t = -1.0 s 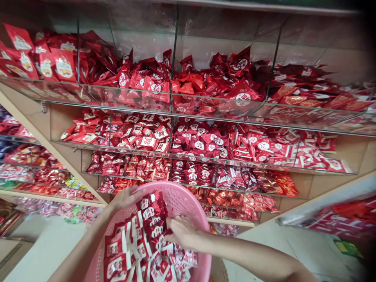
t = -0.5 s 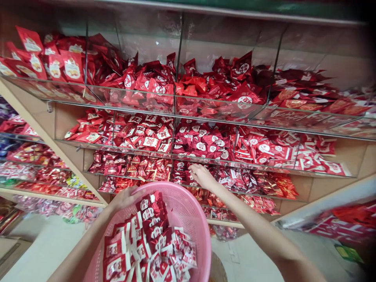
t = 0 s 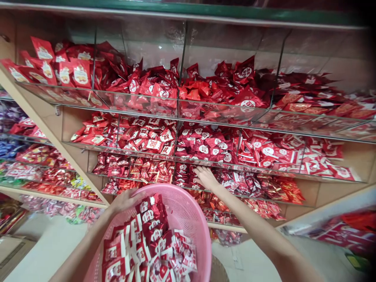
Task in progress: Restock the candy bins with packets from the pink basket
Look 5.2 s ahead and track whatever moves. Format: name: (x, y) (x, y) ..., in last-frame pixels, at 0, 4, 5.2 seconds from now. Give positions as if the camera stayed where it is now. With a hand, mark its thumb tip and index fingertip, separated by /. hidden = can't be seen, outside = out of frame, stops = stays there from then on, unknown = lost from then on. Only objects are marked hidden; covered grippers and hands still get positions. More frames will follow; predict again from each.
right hand: (195, 178)/(192, 171) (171, 176)/(170, 178) (184, 164)/(186, 162)

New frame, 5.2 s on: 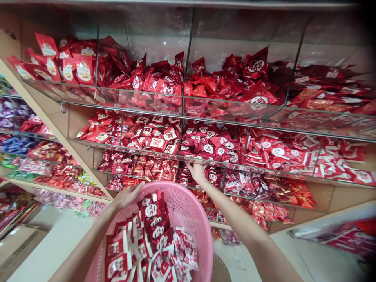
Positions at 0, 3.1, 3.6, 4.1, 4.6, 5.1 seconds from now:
right hand: (188, 163)/(190, 161) (149, 220)/(149, 207) (151, 219)/(152, 201) (183, 204)/(181, 190) (163, 197)/(160, 191) (149, 200)/(150, 194)

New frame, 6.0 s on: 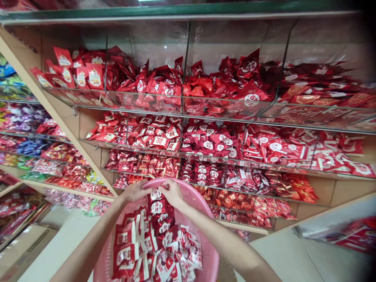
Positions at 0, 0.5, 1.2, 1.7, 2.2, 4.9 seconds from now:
pink plastic basket: (157, 237) (156, 236) (157, 235) (157, 232) (153, 231) (145, 234)
left hand: (154, 188)/(150, 188) (152, 189)/(149, 187) (155, 187)/(149, 184) (154, 186)/(148, 186) (150, 185)/(143, 188) (141, 188)/(136, 190)
right hand: (160, 188)/(163, 190) (158, 188)/(160, 188) (208, 185)/(205, 184) (219, 201)/(217, 199) (214, 204)/(212, 203) unknown

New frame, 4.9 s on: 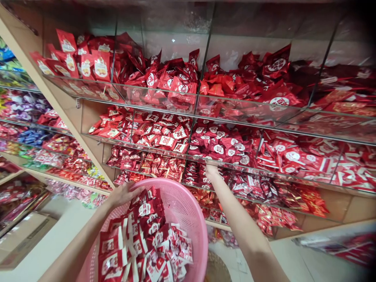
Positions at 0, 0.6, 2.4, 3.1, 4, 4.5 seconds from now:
pink plastic basket: (145, 238) (151, 239) (155, 235) (154, 236) stops
dark red candy packet with white label: hidden (175, 199) (167, 202) hidden hidden hidden
left hand: (143, 188)/(137, 190) (150, 187)/(143, 190) (154, 183)/(146, 188) stops

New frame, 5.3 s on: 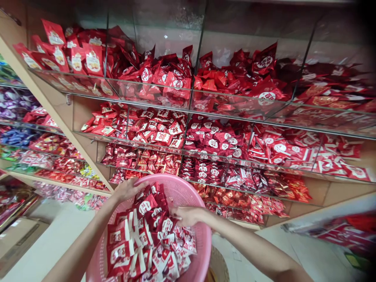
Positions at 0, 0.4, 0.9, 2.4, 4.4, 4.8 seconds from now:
right hand: (179, 226)/(173, 221) (172, 229)/(174, 222) (158, 220)/(161, 215) (183, 217)/(180, 223) (187, 221)/(176, 219) (166, 226)/(167, 223)

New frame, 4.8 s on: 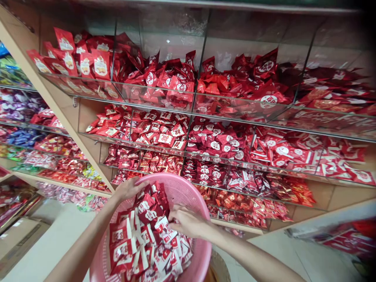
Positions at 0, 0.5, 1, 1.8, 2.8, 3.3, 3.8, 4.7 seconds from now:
pink plastic basket: (151, 233) (150, 233) (152, 234) (142, 242) (100, 224) (103, 214) (104, 212) (110, 210)
left hand: (149, 182)/(141, 187) (149, 182)/(141, 186) (148, 183)/(141, 186) (132, 192)/(127, 195) (94, 183)/(93, 189) (111, 170)/(117, 177) (118, 170)/(119, 176) (119, 169)/(118, 177)
right hand: (168, 228)/(169, 225) (191, 218)/(186, 223) (198, 227)/(194, 239) (194, 218)/(197, 207) unknown

